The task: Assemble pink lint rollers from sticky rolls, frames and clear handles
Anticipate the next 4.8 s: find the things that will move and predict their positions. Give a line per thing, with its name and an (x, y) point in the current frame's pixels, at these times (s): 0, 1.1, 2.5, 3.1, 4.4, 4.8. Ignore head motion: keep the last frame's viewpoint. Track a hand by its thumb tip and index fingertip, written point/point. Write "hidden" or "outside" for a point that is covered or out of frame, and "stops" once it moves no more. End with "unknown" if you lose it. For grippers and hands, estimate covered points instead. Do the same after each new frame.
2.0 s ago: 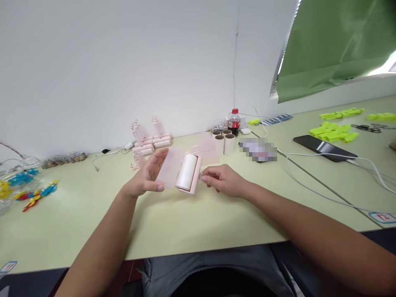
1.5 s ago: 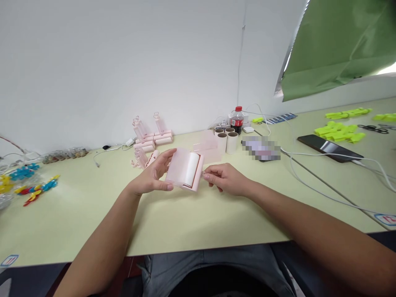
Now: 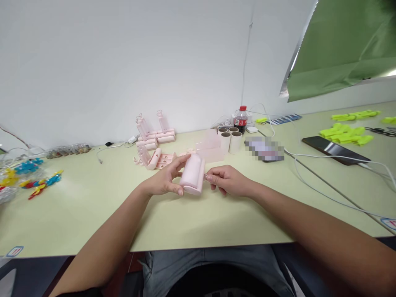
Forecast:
pink lint roller with translucent cover: (193, 174) (185, 129) (165, 131) stops
left hand: (186, 194)/(193, 155) (181, 104)/(176, 107) (161, 123)/(153, 118) (165, 152)/(166, 154) (195, 168)/(197, 167) (194, 174)/(195, 177)
right hand: (205, 177)/(212, 186) (215, 158)/(210, 159) (203, 181)/(202, 177) (203, 179)/(202, 177) (235, 145)/(236, 140) (241, 139)/(247, 132)

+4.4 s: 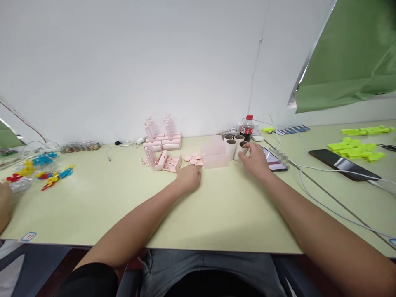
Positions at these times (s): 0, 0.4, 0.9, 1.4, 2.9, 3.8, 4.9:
white sticky roll: (242, 151) (248, 149) (219, 173) (219, 178) (218, 186) (220, 183) (221, 179)
round pink end cap: (199, 164) hidden hidden hidden (204, 175) (210, 170) (215, 165)
left hand: (199, 172)/(201, 172) (198, 178)/(198, 181) (197, 176)/(200, 170) (205, 180)/(198, 180) (206, 174)/(205, 172) (202, 181)/(210, 169) (201, 175)/(197, 181)
right hand: (240, 153)/(241, 148) (245, 147)/(252, 141) (217, 169)/(221, 153) (214, 172)/(215, 160) (211, 180)/(209, 168) (214, 173)/(209, 166) (217, 167)/(215, 163)

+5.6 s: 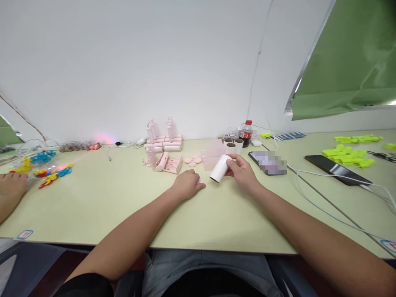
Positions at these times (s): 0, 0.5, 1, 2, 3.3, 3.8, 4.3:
white sticky roll: (220, 168) (222, 164) (216, 167) (216, 167) (215, 164) (215, 170) (212, 172)
round pink end cap: hidden hidden hidden hidden (228, 159) (222, 170) (219, 172)
right hand: (226, 159)/(225, 158) (229, 156)/(232, 156) (224, 165)/(223, 158) (220, 165)/(221, 163) (228, 161)/(212, 160) (224, 171)/(213, 162) (221, 174)/(210, 163)

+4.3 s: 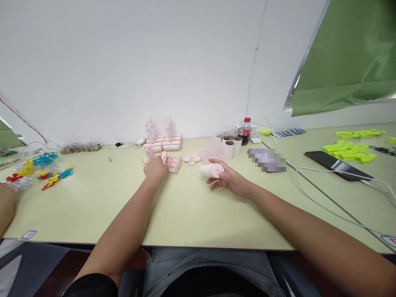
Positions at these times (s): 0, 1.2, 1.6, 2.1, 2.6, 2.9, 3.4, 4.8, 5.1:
white sticky roll: (211, 171) (217, 164) (216, 169) (205, 183) (204, 185) (205, 185) (203, 185) (208, 173) (208, 173)
pink roller frame: (164, 158) (210, 155) (215, 164) (206, 175) (205, 175) (205, 173) (203, 176) (207, 180) (208, 179)
left hand: (166, 168)/(163, 164) (199, 166)/(203, 159) (210, 178)/(208, 162) (212, 180)/(212, 168) (209, 180)/(209, 169) (208, 178)/(208, 169) (208, 178)/(208, 172) (198, 174)/(196, 169) (174, 155)/(172, 154)
right hand: (219, 173)/(209, 162) (230, 153)/(206, 163) (228, 155)/(208, 161) (211, 166)/(201, 176) (210, 167)/(198, 178) (210, 168)/(199, 182) (209, 171)/(198, 181) (216, 174)/(216, 165) (219, 171)/(218, 162)

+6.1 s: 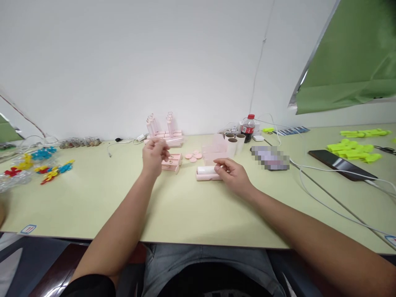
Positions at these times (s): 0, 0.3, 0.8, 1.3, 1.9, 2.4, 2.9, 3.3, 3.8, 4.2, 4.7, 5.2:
clear pink handle: (162, 141) (214, 162) (219, 162) (218, 163) (219, 163) (221, 163) (211, 172) (213, 176) (213, 177) (211, 180) stops
small pink handle plug: hidden (143, 157) (143, 157) (143, 158) (132, 146) (194, 160) (198, 166) (203, 175) (202, 176) (202, 180) stops
left hand: (165, 140)/(162, 144) (208, 169)/(201, 164) (197, 161)/(193, 157) (140, 153)/(141, 156) (135, 146)/(135, 148) (193, 156)/(185, 155) (202, 166)/(198, 163) (206, 180)/(207, 177) (206, 182)/(201, 184) (205, 184)/(200, 190) stops
right hand: (215, 167)/(212, 163) (214, 168)/(209, 168) (217, 164)/(214, 167) (217, 164)/(216, 169) (217, 164)/(217, 170) (218, 168)/(216, 167) (210, 176)/(207, 176) (210, 181)/(208, 179) (211, 181)/(208, 176) (212, 186)/(206, 180) stops

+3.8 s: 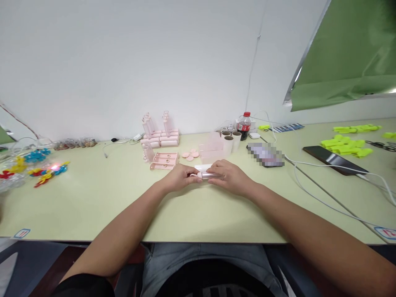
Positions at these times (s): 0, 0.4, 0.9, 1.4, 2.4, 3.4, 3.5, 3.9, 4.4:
clear pink handle: (210, 175) (208, 178) (208, 179) (209, 179) (209, 181) (208, 183) (208, 183) (211, 179) (207, 166)
small pink handle plug: (199, 175) (199, 178) (199, 180) (201, 179) (202, 180) (203, 182) (203, 182) hidden hidden
left hand: (203, 181)/(199, 182) (202, 183)/(198, 189) (203, 183)/(198, 189) (204, 181)/(198, 188) (204, 183)/(195, 189) (201, 186)/(198, 189) (201, 187)/(198, 190) (200, 182)/(200, 180) (198, 174)/(197, 174)
right hand: (208, 180)/(205, 175) (209, 185)/(204, 178) (209, 185)/(204, 179) (209, 184)/(204, 178) (209, 187)/(204, 182) (209, 187)/(209, 191) (208, 188)/(210, 192) (216, 164)/(215, 170) (208, 176)/(202, 170)

